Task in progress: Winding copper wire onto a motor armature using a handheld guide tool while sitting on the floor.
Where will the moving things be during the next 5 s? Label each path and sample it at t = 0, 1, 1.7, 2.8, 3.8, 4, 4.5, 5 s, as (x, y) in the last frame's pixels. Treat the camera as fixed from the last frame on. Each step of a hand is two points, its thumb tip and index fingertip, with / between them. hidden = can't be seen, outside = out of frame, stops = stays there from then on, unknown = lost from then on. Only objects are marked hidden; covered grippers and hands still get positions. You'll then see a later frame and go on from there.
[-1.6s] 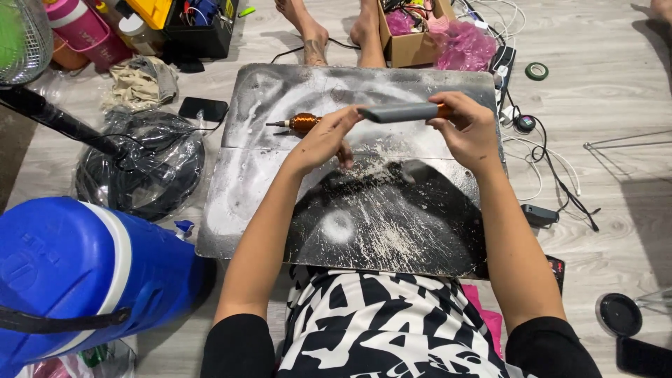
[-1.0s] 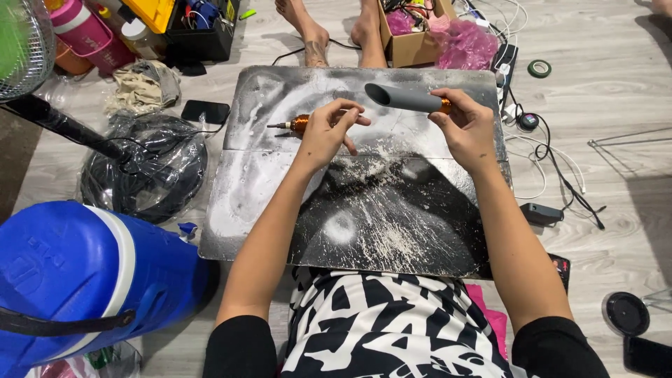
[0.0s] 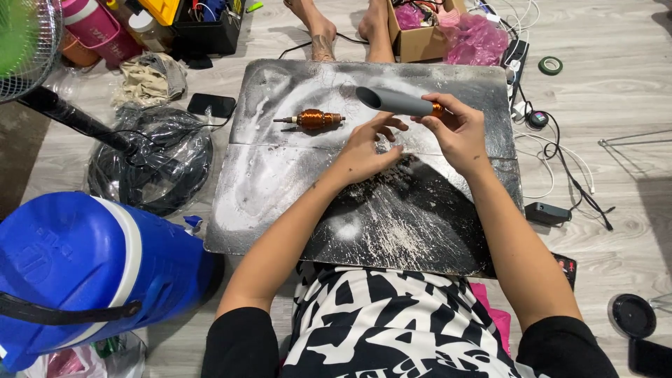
gray plastic tube with copper wire coil: (400, 103) (395, 107) (391, 116) (393, 126) (378, 135) (371, 147) (376, 145) (372, 128)
left hand: (402, 148)/(401, 105) (389, 141)/(402, 133) (399, 149)/(399, 132) (395, 126)/(411, 113) (397, 139)/(395, 124) (388, 154)/(385, 141) (382, 155)/(377, 138) (384, 130)/(381, 115)
right hand: (420, 115)/(423, 96) (414, 120)/(418, 101) (411, 126)/(415, 105) (403, 137)/(407, 113) (405, 137)/(404, 131) (402, 143)/(401, 140) (398, 146)/(398, 146) (399, 139)/(398, 137)

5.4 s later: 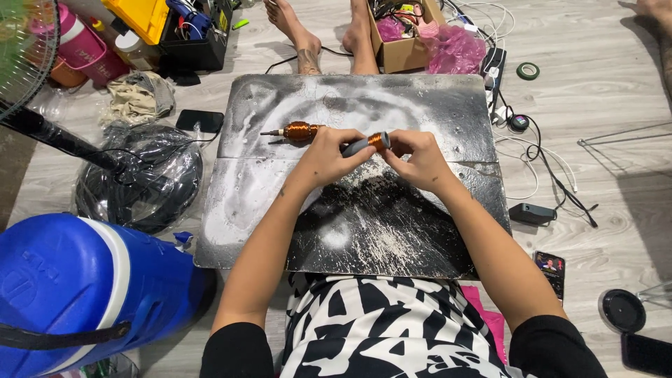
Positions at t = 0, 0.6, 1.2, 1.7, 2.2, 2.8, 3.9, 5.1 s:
gray plastic tube with copper wire coil: (354, 147) (359, 162) (352, 144) (353, 165) (351, 147) (353, 157) (349, 140) (350, 136)
left hand: (371, 150)/(367, 147) (367, 166)/(363, 159) (368, 144)/(363, 150) (363, 169)/(362, 166) (369, 151)/(362, 160) (363, 160)/(355, 161) (359, 113)/(368, 122) (367, 120)/(367, 135)
right hand: (382, 151)/(379, 147) (380, 155)/(380, 153) (381, 148)/(376, 147) (378, 155)/(376, 153) (380, 151)/(375, 151) (374, 162)/(373, 160) (379, 146)/(375, 128) (386, 148)/(386, 148)

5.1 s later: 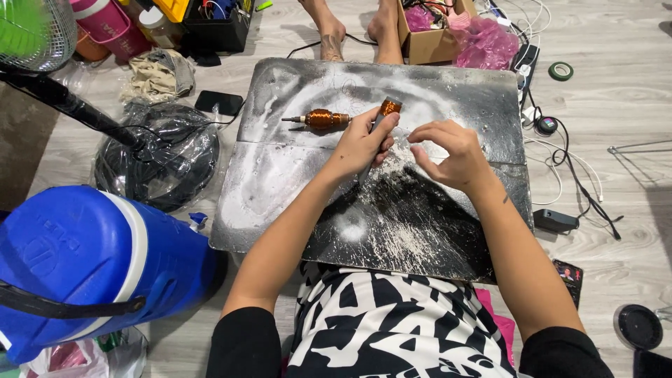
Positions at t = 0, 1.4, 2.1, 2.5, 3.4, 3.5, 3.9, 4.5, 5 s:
gray plastic tube with copper wire coil: (377, 128) (381, 136) (385, 141) (382, 141) (334, 112) (326, 110) (300, 103) (359, 106) (383, 138)
left hand: (396, 113)/(394, 128) (396, 112)/(402, 125) (403, 117)/(406, 130) (396, 112)/(402, 124) (352, 79)/(352, 100) (341, 73)/(346, 96) (309, 64)/(322, 81) (376, 98)/(374, 108) (404, 144)/(393, 137)
right hand: (412, 143)/(412, 143) (433, 131)/(418, 91) (435, 129)/(418, 110) (429, 121)/(424, 111) (424, 132)/(410, 131) (430, 129)/(417, 130) (448, 127)/(437, 129) (424, 140)/(442, 82) (416, 143)/(414, 139)

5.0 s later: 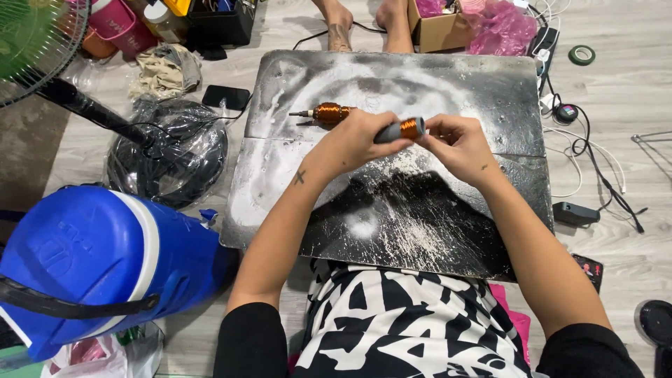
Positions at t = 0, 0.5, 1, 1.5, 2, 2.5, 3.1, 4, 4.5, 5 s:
gray plastic tube with copper wire coil: (386, 133) (386, 145) (381, 164) (378, 141) (375, 133) (380, 166) (384, 177) (380, 171) (371, 138) (383, 176)
left hand: (408, 139)/(397, 133) (395, 153)/(384, 157) (389, 172)/(387, 172) (389, 151)/(383, 156) (387, 140)/(383, 145) (389, 171)/(384, 173) (393, 187)/(392, 189) (392, 178)/(384, 189) (392, 143)/(375, 158) (399, 185)/(387, 197)
right hand: (420, 138)/(418, 134) (412, 144)/(406, 144) (416, 137)/(412, 136) (408, 148)/(405, 147) (408, 152)/(405, 151) (408, 154)/(408, 153) (412, 150)/(410, 147) (407, 154)/(402, 151) stops

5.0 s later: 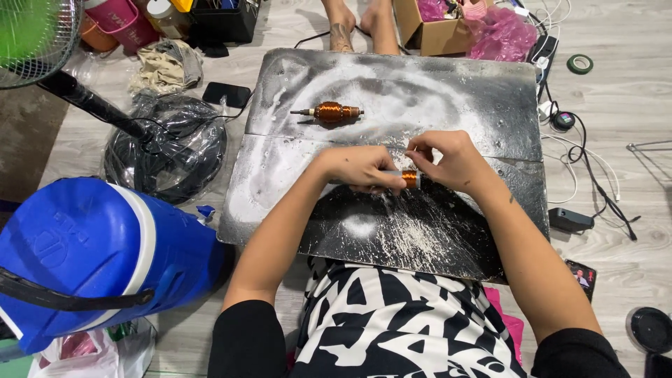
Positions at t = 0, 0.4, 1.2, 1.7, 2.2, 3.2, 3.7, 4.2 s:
gray plastic tube with copper wire coil: (387, 176) (376, 137) (379, 142) (385, 172) (375, 143) (384, 161) (379, 142) (376, 139)
left hand: (404, 186)/(391, 198) (392, 142)/(382, 156) (388, 149)/(377, 154) (402, 185)/(392, 187) (392, 153)/(378, 158) (395, 170)/(384, 173) (396, 146)/(391, 148) (393, 138)/(387, 150)

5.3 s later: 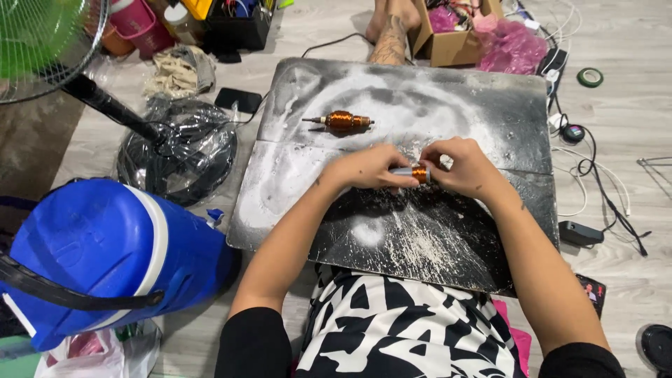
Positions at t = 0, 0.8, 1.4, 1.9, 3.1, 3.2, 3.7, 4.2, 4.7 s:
gray plastic tube with copper wire coil: (398, 172) (384, 143) (381, 134) (387, 139) (378, 140) (379, 139) (375, 132) (385, 143) (367, 129)
left hand: (414, 180)/(406, 185) (408, 145)/(403, 140) (406, 126)/(403, 135) (410, 133)/(409, 136) (400, 123)/(405, 127) (397, 121)/(404, 127) (396, 119)/(397, 123) (410, 142)/(403, 127) (392, 122)/(382, 113)
right hand: (428, 164)/(422, 160) (417, 166)/(414, 160) (420, 154)/(422, 121) (413, 158)/(420, 116) (446, 121)/(444, 123) (449, 118)/(445, 122) (454, 119)/(455, 122) (459, 116)/(451, 125) (455, 122)/(448, 118)

